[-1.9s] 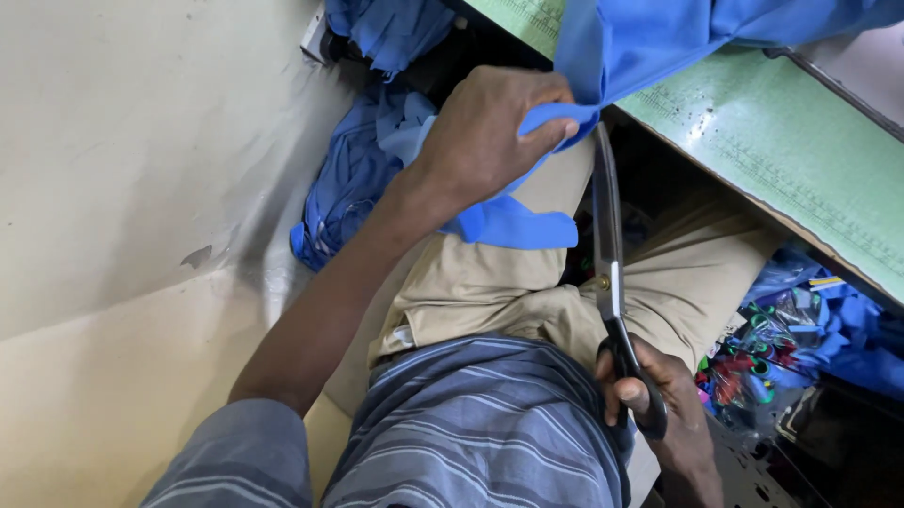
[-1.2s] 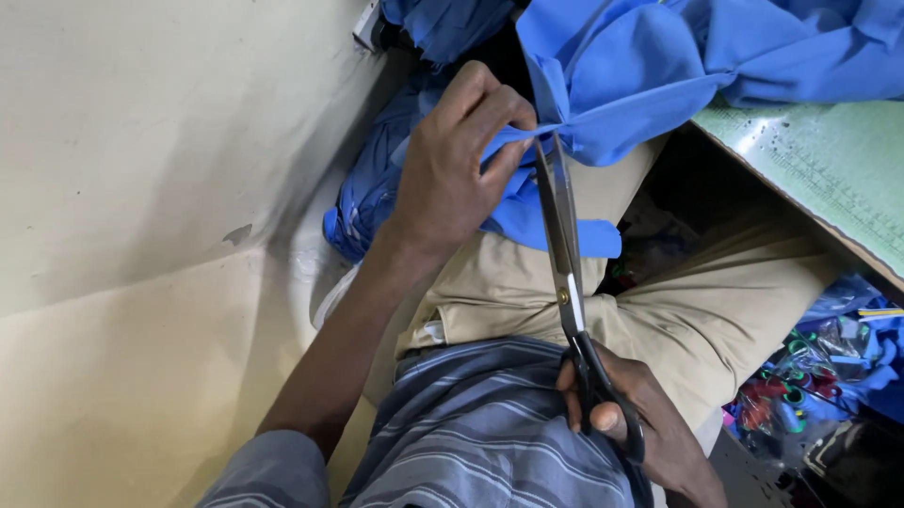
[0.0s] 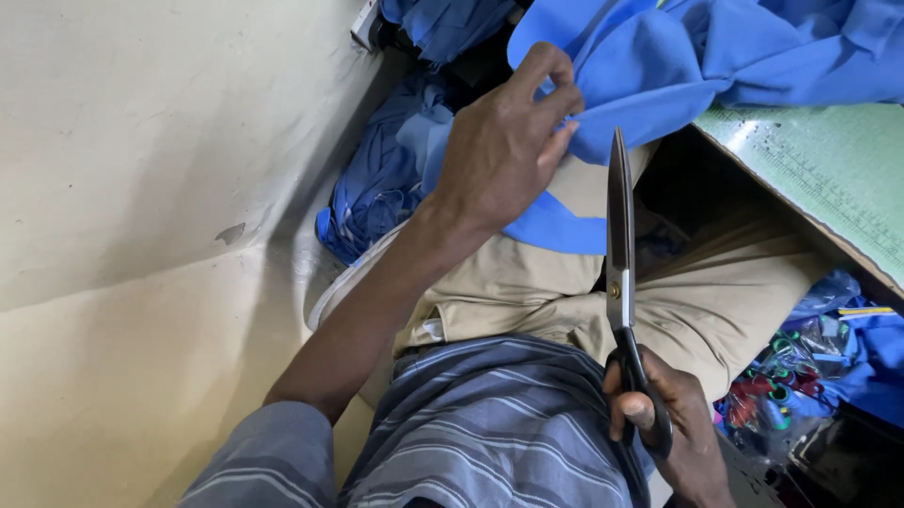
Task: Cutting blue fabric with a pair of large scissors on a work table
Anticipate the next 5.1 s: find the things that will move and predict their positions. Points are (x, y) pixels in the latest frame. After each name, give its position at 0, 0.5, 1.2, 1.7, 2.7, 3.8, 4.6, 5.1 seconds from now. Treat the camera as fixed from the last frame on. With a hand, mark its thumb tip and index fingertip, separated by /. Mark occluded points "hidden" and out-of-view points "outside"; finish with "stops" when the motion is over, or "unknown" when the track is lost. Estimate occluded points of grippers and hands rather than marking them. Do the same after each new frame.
large black-handled scissors: (620, 291) (574, 279) (594, 279) (641, 288) (610, 293) (725, 327) (604, 281) (614, 285)
blue fabric garment: (629, 92) (592, 83) (578, 83) (637, 84) (635, 90) (723, 152) (631, 104) (629, 106)
left hand: (574, 131)/(569, 117) (463, 125)/(471, 152) (478, 130)/(470, 143) (574, 146)/(556, 141) (582, 130)/(571, 161) (597, 172)/(596, 165) (492, 120)/(501, 155) (514, 121)/(505, 139)
right hand: (629, 396)/(608, 400) (606, 402)/(591, 371) (625, 388)/(637, 397) (651, 386)/(626, 391) (634, 406)/(597, 395) (716, 449)/(664, 423) (624, 402)/(618, 380) (643, 390)/(646, 392)

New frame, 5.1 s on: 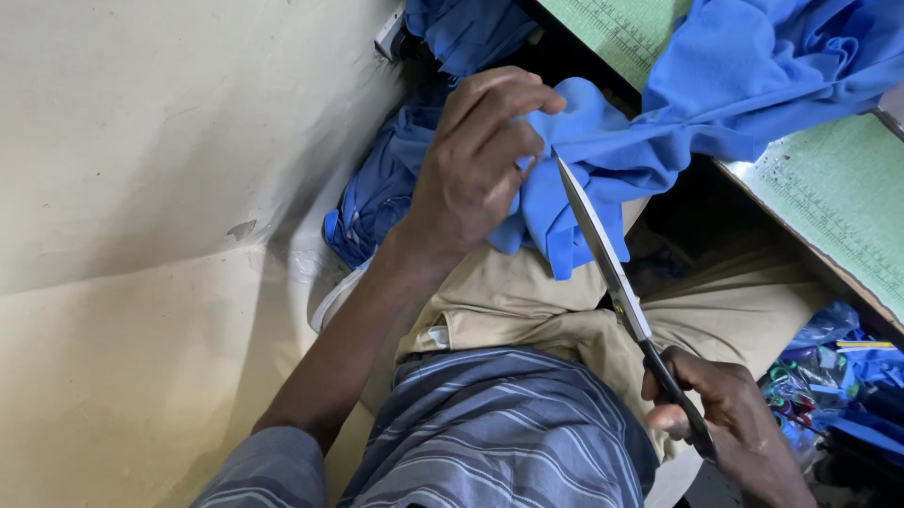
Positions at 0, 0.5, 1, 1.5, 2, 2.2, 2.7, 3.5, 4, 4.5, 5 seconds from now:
large black-handled scissors: (626, 301) (679, 327) (596, 321) (600, 321) (603, 315) (607, 314) (650, 320) (602, 327) (593, 287) (613, 285) (658, 299)
blue fabric garment: (657, 127) (712, 134) (677, 118) (675, 115) (673, 118) (672, 119) (689, 122) (660, 120) (648, 111) (644, 112) (658, 118)
left hand: (542, 135)/(534, 151) (661, 171)/(652, 156) (558, 152)/(559, 144) (566, 143)/(566, 161) (584, 162)/(570, 174) (585, 165)/(570, 181) (597, 145)/(607, 133) (541, 174)/(533, 154) (496, 146)/(515, 162) (504, 140)/(514, 151) (588, 157)/(568, 147)
right hand: (652, 406)/(652, 409) (692, 435)/(646, 420) (632, 435)/(586, 418) (634, 440)/(580, 422) (617, 431)/(596, 418) (611, 421)/(607, 422) (652, 419)/(626, 420) (635, 428)/(605, 425) (613, 407)/(601, 380) (620, 379)/(639, 371) (659, 396)/(641, 394)

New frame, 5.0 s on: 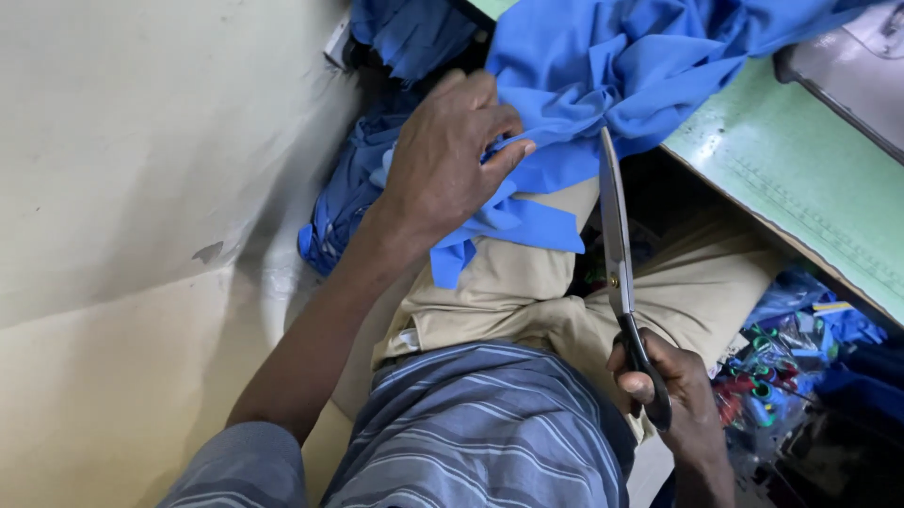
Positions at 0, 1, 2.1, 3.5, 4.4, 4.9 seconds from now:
large black-handled scissors: (619, 279) (594, 316) (585, 299) (575, 310) (585, 273) (632, 285)
blue fabric garment: (593, 102) (632, 127) (623, 123) (617, 130) (593, 121) (624, 121)
left hand: (532, 146)/(511, 138) (545, 157)/(542, 152) (547, 150)/(541, 173) (472, 151)/(486, 133) (468, 116)/(473, 143) (549, 151)/(533, 136)
right hand: (625, 374)/(613, 374) (610, 417)/(586, 413) (589, 400)/(586, 402) (592, 410)/(578, 406) (597, 374)/(610, 363) (643, 388)/(629, 382)

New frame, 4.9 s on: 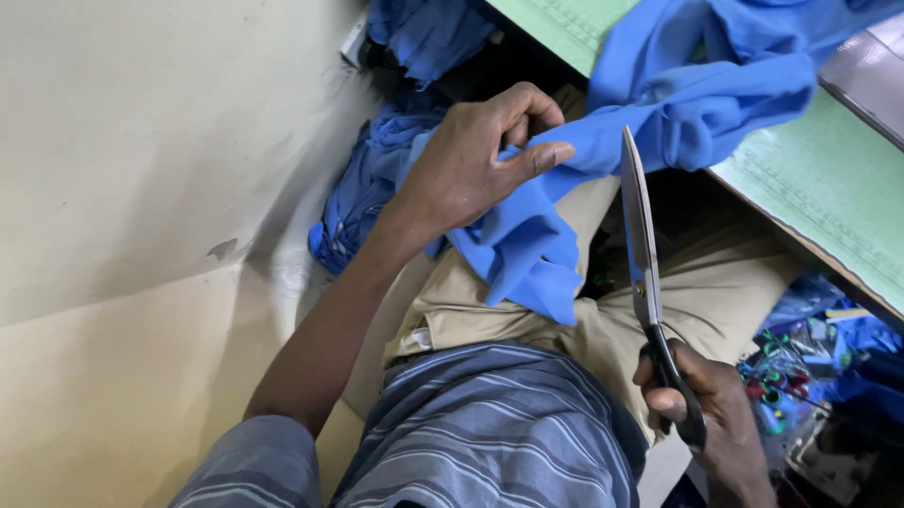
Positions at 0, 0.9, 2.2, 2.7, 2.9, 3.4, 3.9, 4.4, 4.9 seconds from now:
large black-handled scissors: (646, 288) (638, 290) (611, 301) (626, 316) (667, 315) (692, 325) (561, 304) (578, 278) (589, 290)
blue fabric garment: (643, 124) (684, 111) (655, 116) (646, 111) (672, 106) (693, 128) (640, 134) (616, 124) (627, 125)
left hand: (567, 153)/(550, 138) (629, 138)/(629, 124) (578, 145)/(582, 173) (587, 122)/(589, 123) (646, 132)/(636, 116) (549, 224)/(540, 215) (458, 160)/(471, 144) (449, 149)/(462, 162) (469, 154)/(475, 142)
right hand: (656, 392)/(641, 385) (669, 397)/(603, 385) (620, 400)/(594, 398) (642, 409)/(607, 412) (673, 416)/(626, 407) (702, 436)/(648, 413) (586, 406)/(571, 395) (600, 391)/(604, 368) (619, 384)/(619, 384)

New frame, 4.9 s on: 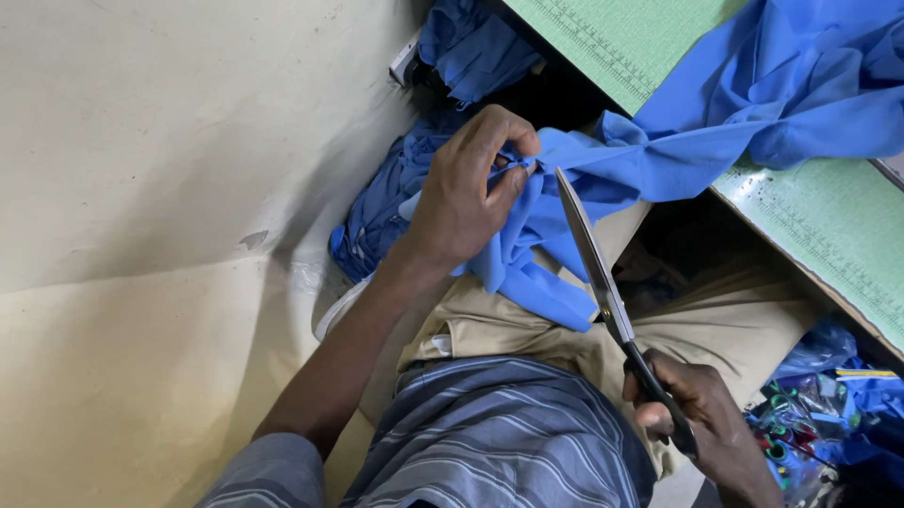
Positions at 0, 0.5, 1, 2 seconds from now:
large black-handled scissors: (613, 310) (653, 319) (643, 315) (661, 323)
blue fabric garment: (671, 155) (703, 154) (715, 155) (712, 141)
left hand: (516, 169)/(527, 157) (595, 173)/(596, 167) (617, 159)/(637, 161) (655, 135)/(645, 139)
right hand: (639, 404)/(635, 407) (667, 417)/(627, 411) (679, 416)/(616, 405) (670, 413)/(640, 421)

